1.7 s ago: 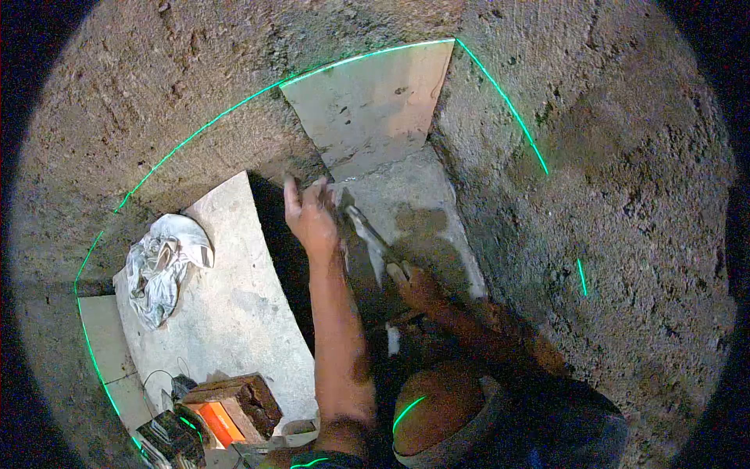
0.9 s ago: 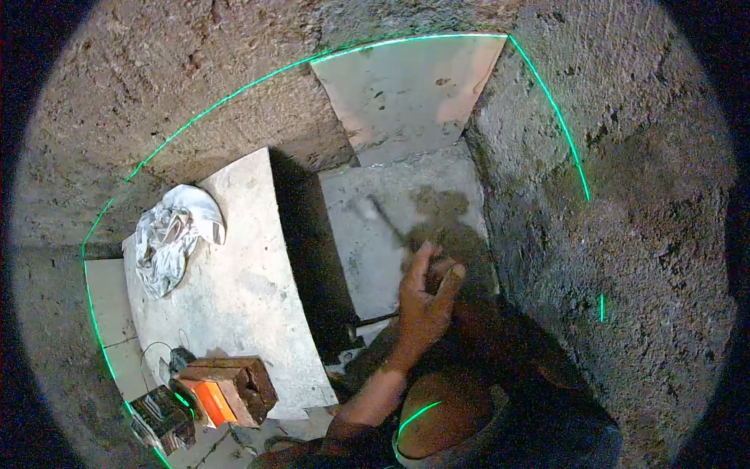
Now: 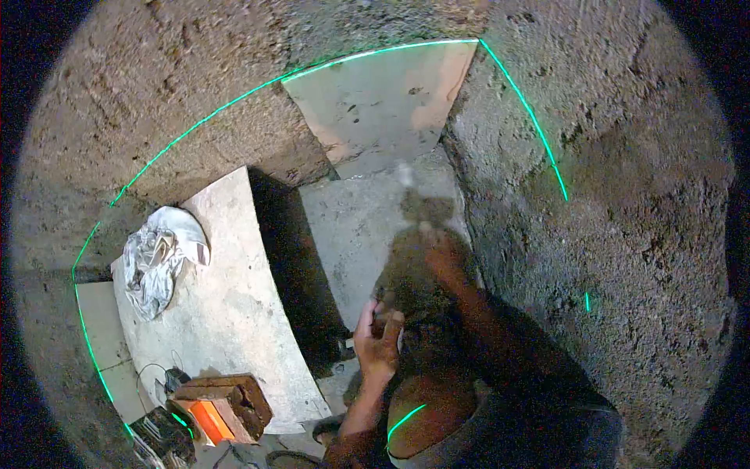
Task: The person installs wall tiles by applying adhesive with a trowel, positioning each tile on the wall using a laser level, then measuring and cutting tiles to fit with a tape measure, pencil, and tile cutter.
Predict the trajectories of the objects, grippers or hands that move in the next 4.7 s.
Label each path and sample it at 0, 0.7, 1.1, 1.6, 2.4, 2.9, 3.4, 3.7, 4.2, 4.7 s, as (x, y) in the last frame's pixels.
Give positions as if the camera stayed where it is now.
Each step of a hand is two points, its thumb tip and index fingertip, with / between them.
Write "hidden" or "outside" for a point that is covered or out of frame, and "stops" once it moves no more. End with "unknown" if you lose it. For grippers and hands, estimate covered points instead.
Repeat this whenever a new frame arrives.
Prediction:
small pointed trowel: (416, 205) (375, 217) (378, 218) (364, 272) (390, 282) stops
left hand: (402, 315)/(382, 297) (394, 337)/(379, 319) (384, 317)/(365, 304) (373, 323)/(347, 313) (353, 204)/(308, 186) (342, 143)/(300, 132) (343, 149)/(304, 130) stops
right hand: (428, 235)/(430, 230) (392, 261)/(394, 247) (396, 265)/(406, 245) (375, 281)/(383, 262) (392, 93)/(426, 47) (409, 85)/(437, 43) (419, 82)/(438, 40) (413, 99)/(438, 59) (411, 161)/(437, 147) (423, 164)/(436, 143)

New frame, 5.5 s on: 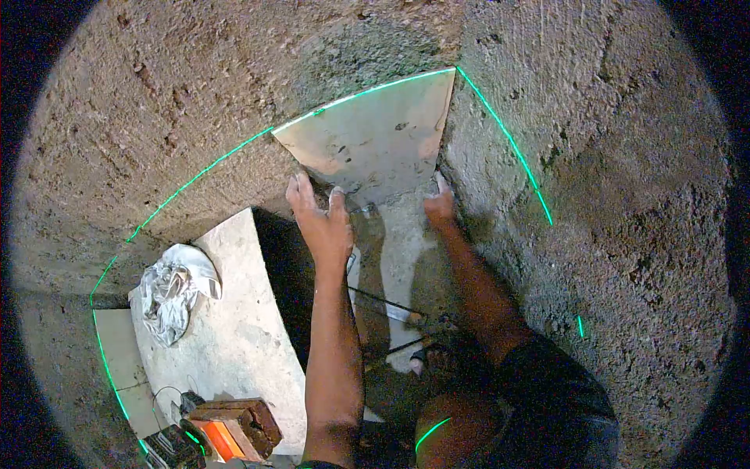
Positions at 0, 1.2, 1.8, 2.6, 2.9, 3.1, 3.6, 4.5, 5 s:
small pointed trowel: (396, 311) (396, 311) (396, 311) (396, 311) (396, 311) (396, 311) (396, 311) (396, 311) (381, 272)
right hand: (420, 194)/(434, 174) (411, 194)/(434, 177) (381, 247)/(389, 231) (379, 259)/(385, 243) (377, 264)/(386, 244) (375, 262)/(384, 247) (375, 261)/(384, 245) (375, 281)/(377, 264) (357, 283)/(357, 269)

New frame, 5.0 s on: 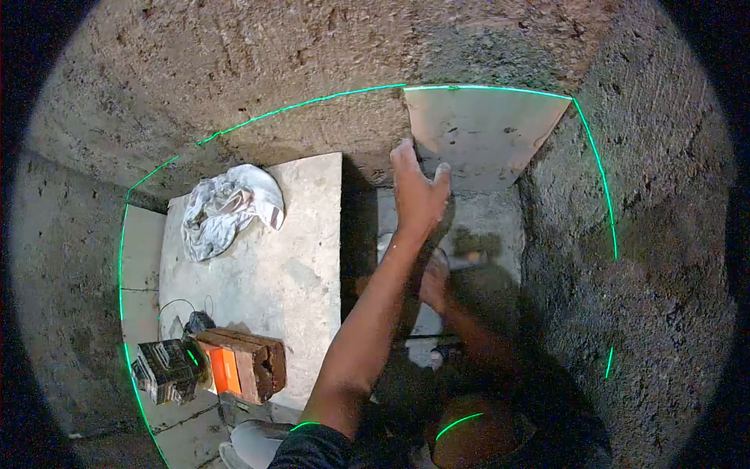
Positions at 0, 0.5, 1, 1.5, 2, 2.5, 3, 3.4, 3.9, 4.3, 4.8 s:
small pointed trowel: (439, 258) hidden hidden hidden hidden hidden hidden (397, 192) stops
left hand: (440, 168)/(406, 138) (417, 165)/(407, 142) (422, 174)/(404, 142) (425, 174)/(406, 141) (426, 172)/(406, 143) (421, 172)/(404, 143) (435, 174)/(408, 147) (422, 239)/(391, 223) (451, 308)/(424, 292) (455, 309)/(432, 292) (458, 310)/(433, 290)
right hand: (410, 261)/(414, 248) (370, 202)/(374, 184) (371, 197)/(377, 179) (377, 198)/(383, 179) (401, 208)/(410, 194) (385, 200)/(397, 177) (395, 202)/(406, 182) (455, 171)/(461, 162) (447, 114)/(439, 89) (446, 109)/(438, 86) (445, 106)/(440, 87)

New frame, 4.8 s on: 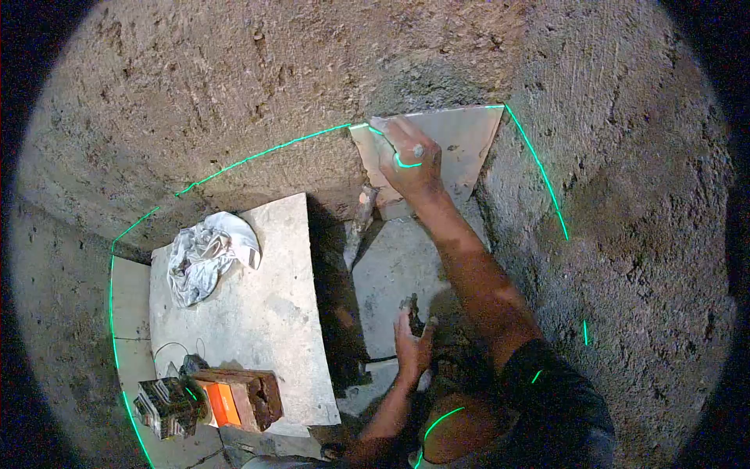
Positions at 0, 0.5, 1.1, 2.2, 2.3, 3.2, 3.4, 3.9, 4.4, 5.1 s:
crumpled white cloth: (211, 256) (211, 256) (211, 256) (196, 262) (188, 258) (369, 270) (401, 279) (392, 277) (383, 300) (397, 275)
left hand: (433, 321)/(408, 307) (427, 321)/(405, 310) (425, 325)/(404, 313) (399, 375)/(371, 357) (395, 379)/(378, 358) (417, 362)/(432, 326) (434, 342)/(442, 313) (394, 321)/(376, 273) (379, 306)/(385, 309) (384, 293)/(383, 290)
right hand: (385, 138)/(378, 122) (363, 231)/(363, 217) (384, 249)/(386, 241) (201, 281)/(185, 256) (183, 257)/(179, 236) (380, 305)/(376, 256) (392, 294)/(394, 244) (398, 324)/(386, 275) (400, 298)/(398, 264) (400, 296)/(411, 277)

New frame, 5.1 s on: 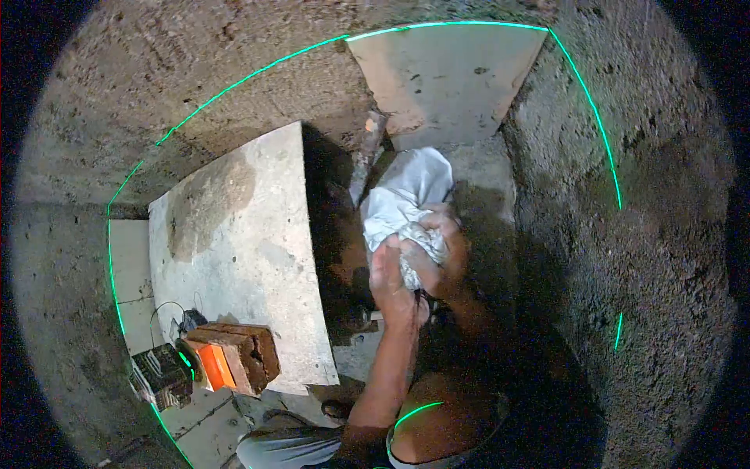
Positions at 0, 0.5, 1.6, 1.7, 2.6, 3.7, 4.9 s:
crumpled white cloth: (408, 217) (411, 228) (428, 277) (430, 271) (419, 287) (152, 265) (152, 265)
left hand: (390, 241)/(391, 236) (380, 248)/(369, 223) (381, 276)/(391, 280) (376, 278)/(387, 274) (386, 291)/(391, 278) outside unknown
right hand: (409, 246)/(424, 224) (422, 241)/(408, 221) (412, 256)/(416, 254) (413, 251)/(417, 246) (382, 278)/(367, 246) (86, 265)/(62, 244) unknown

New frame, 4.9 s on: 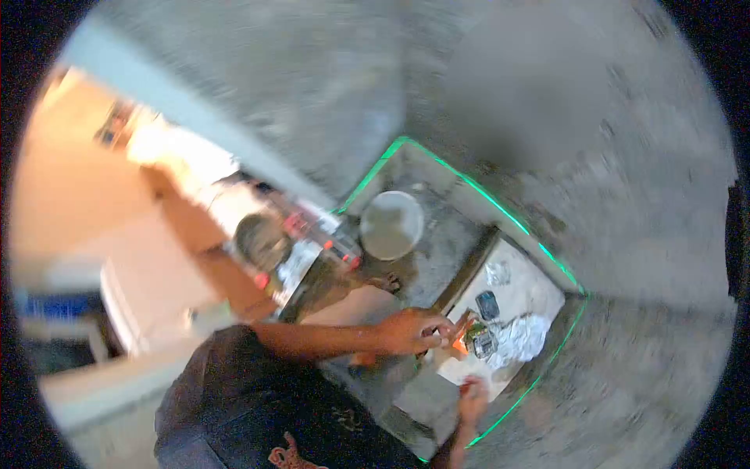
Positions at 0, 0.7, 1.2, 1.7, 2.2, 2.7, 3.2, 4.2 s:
beige tile with brown back: hidden (194, 287) (187, 279) (182, 272) (178, 265) (190, 257) (161, 267) (231, 300)
left hand: (442, 340)/(448, 329) (251, 315)/(251, 313) (243, 315)/(248, 320) (253, 320)/(259, 325) (252, 314)/(260, 318) (267, 320)/(275, 326) (267, 305)/(276, 311) (252, 340)/(253, 338)
right hand: (470, 383)/(469, 379) (397, 305)/(405, 303) (260, 287)/(261, 282) (219, 290)/(229, 284) (224, 287)/(226, 277) (228, 277)/(232, 272) (216, 276)/(219, 268) (288, 282)/(294, 293)

